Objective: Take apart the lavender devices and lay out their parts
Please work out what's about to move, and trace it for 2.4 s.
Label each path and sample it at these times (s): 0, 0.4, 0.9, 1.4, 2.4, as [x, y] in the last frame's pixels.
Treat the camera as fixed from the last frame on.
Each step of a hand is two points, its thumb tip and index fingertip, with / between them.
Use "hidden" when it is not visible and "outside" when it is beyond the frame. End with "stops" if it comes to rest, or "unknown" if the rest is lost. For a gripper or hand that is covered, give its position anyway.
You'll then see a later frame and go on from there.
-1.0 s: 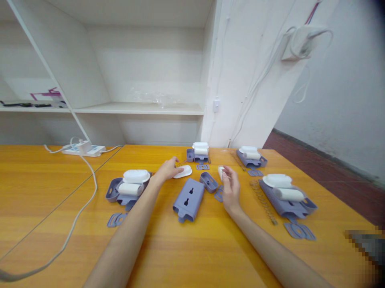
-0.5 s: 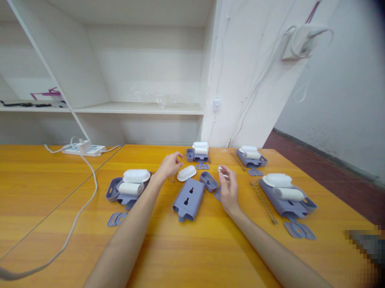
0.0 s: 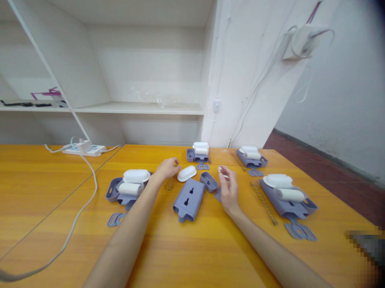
lavender housing with keyhole slots: [189, 199] [189, 199] [190, 201] hidden [156, 148]
left hand: [181, 167]/[178, 164] [188, 173]/[184, 169] [206, 209]/[198, 177] unknown

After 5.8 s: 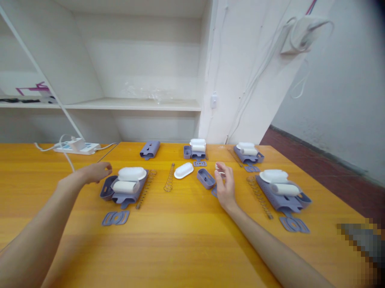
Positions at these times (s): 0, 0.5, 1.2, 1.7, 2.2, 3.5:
left hand: [112, 171]/[111, 170] [115, 170]/[115, 169] [157, 152]/[154, 148] [198, 181]/[200, 174] [198, 194]/[194, 198] [199, 191]/[194, 196]
right hand: [217, 172]/[217, 165] [217, 172]/[217, 165] [215, 174]/[215, 166] [205, 187]/[202, 184] [200, 192]/[205, 199] [220, 172]/[220, 170]

